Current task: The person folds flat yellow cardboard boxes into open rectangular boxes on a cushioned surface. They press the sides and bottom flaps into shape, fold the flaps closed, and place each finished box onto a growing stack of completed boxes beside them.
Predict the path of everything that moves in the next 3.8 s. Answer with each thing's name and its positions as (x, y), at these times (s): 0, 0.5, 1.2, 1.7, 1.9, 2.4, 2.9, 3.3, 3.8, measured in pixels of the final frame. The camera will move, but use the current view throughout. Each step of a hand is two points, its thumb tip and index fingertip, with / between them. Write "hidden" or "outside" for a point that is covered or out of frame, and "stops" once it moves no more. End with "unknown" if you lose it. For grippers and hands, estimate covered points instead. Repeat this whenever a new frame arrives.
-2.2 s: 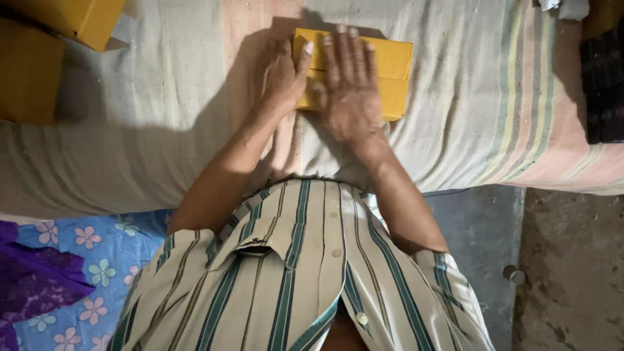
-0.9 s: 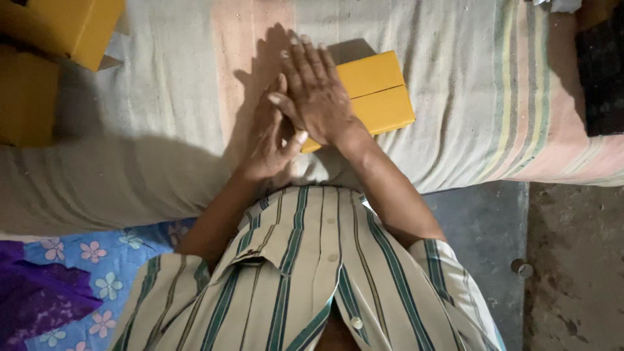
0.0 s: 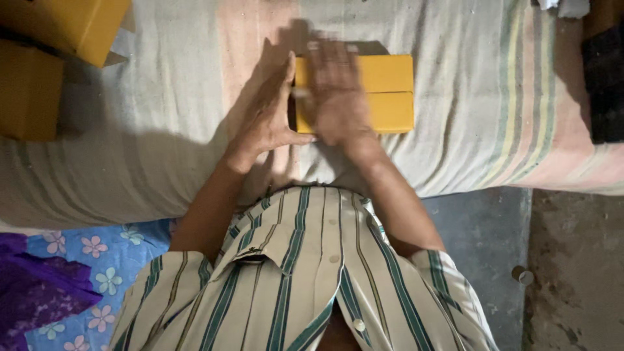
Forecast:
left hand: (314, 145)/(285, 59) (329, 79)/(311, 47) (346, 73)/(333, 29) (335, 74)/(322, 28) (305, 62)/(282, 22) (325, 53)/(313, 43) (329, 76)/(310, 46) (318, 100)/(313, 58) (293, 116)/(308, 77)
right hand: (298, 94)/(312, 48) (347, 73)/(378, 37) (366, 70)/(395, 34) (365, 68)/(397, 30) (398, 70)/(434, 36) (361, 60)/(372, 41) (355, 76)/(375, 45) (389, 86)/(417, 50) (361, 128)/(391, 80)

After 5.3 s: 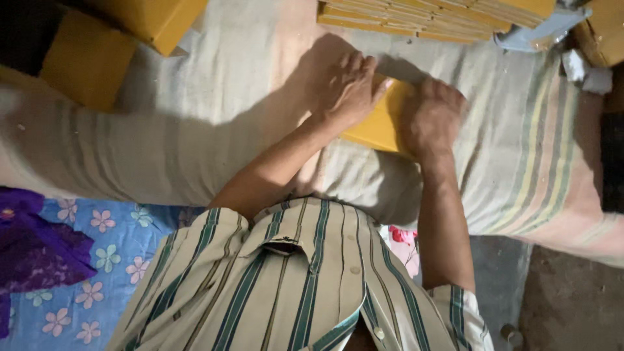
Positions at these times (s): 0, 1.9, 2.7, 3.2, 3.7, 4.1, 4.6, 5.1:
yellow cardboard box: hidden outside outside outside (451, 34) (398, 113) (428, 139) (414, 134)
left hand: (386, 83)/(369, 66) outside outside outside (344, 50)/(343, 38) (321, 101)/(310, 65) (377, 123)/(376, 95) (380, 114)/(403, 95)
right hand: (406, 94)/(421, 83) (384, 159)/(416, 123) outside outside (528, 104)/(522, 85) (484, 141)/(478, 139) (516, 142)/(526, 127) (433, 117)/(436, 117)

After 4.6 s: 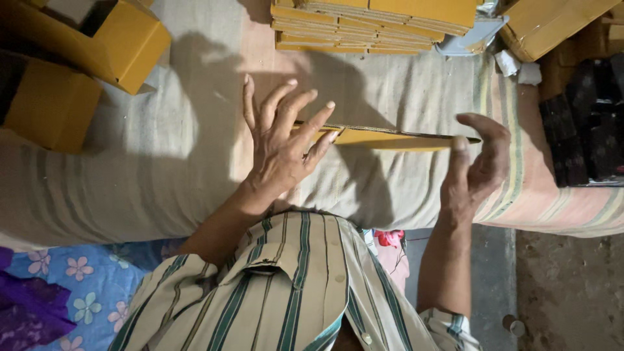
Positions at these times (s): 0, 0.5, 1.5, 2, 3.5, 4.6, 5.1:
yellow cardboard box: (382, 139) (370, 137) (351, 136) (381, 129) (367, 121) (381, 120) (373, 116)
left hand: (338, 133)/(332, 108) (340, 124)/(356, 104) (356, 155)/(345, 140) (360, 172)/(346, 163) (440, 119)/(417, 136) (328, 108)/(320, 82) (322, 135)/(302, 85)
right hand: (459, 134)/(465, 119) (386, 121)/(390, 121) (380, 129)/(379, 119) (410, 87)/(422, 82) (384, 180)/(418, 139) (480, 156)/(443, 139) (345, 109)/(323, 96)

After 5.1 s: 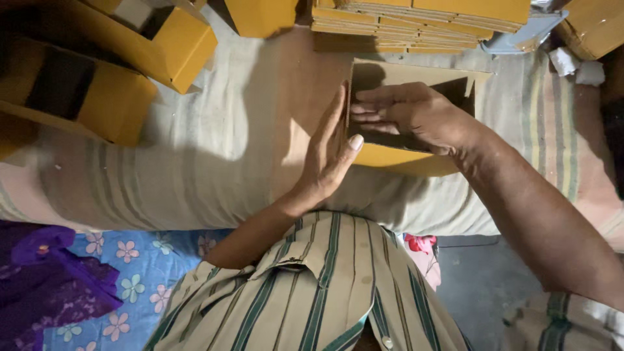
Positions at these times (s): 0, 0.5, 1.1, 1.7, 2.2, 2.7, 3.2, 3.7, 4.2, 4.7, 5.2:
yellow cardboard box: (414, 119) (410, 125) (417, 124) (405, 125) (400, 132) (399, 128) (399, 129) (400, 136) (411, 137) (406, 134) (399, 136)
left hand: (358, 137)/(340, 87) (374, 156)/(360, 103) (372, 164)/(377, 131) (363, 150)/(369, 142) (360, 138)/(345, 125) (361, 114)/(340, 67) (368, 93)/(369, 80) (372, 110)/(372, 102) (387, 156)/(389, 115) (407, 150)/(403, 86) (357, 101)/(360, 73)
right hand: (383, 112)/(361, 97) (378, 145)/(363, 142) (517, 148)/(515, 114) (459, 157)/(444, 161) (452, 149)/(457, 151) (450, 125)/(482, 85) (449, 104)/(453, 89) (487, 118)/(443, 111) (455, 121)/(439, 108) (480, 109)/(449, 89) (354, 122)/(366, 81)

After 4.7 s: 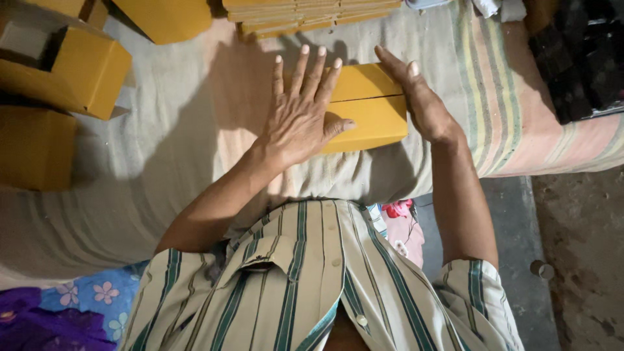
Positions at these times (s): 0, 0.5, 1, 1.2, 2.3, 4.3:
yellow cardboard box: (349, 107) (345, 110) (337, 112) (342, 110) (339, 111) (328, 112)
left hand: (353, 123)/(334, 58) (294, 84)/(290, 55) (293, 90)/(277, 62) (279, 88)/(277, 71) (309, 75)/(305, 89) (22, 38)/(20, 32)
right hand: (410, 65)/(381, 52) (297, 107)/(298, 61) (337, 84)/(362, 45) (291, 104)/(294, 64) (385, 76)/(384, 60) (331, 84)/(334, 57)

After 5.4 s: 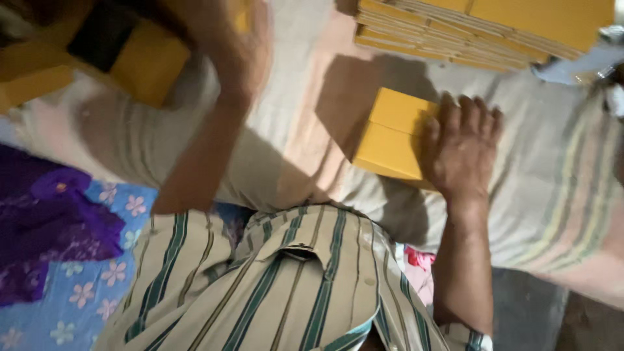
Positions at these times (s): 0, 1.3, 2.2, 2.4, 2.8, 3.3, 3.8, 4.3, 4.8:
yellow cardboard box: (414, 139) (431, 147) (434, 143) (429, 142) (429, 141) (435, 141) (436, 140) stops
right hand: (430, 121)/(448, 92) (450, 118)/(479, 91) (439, 110)/(450, 108) (461, 118)/(472, 107) (449, 137)/(478, 103) (420, 171)/(459, 134) (422, 165)/(445, 148) (418, 174)/(451, 142) (442, 140)/(462, 112)

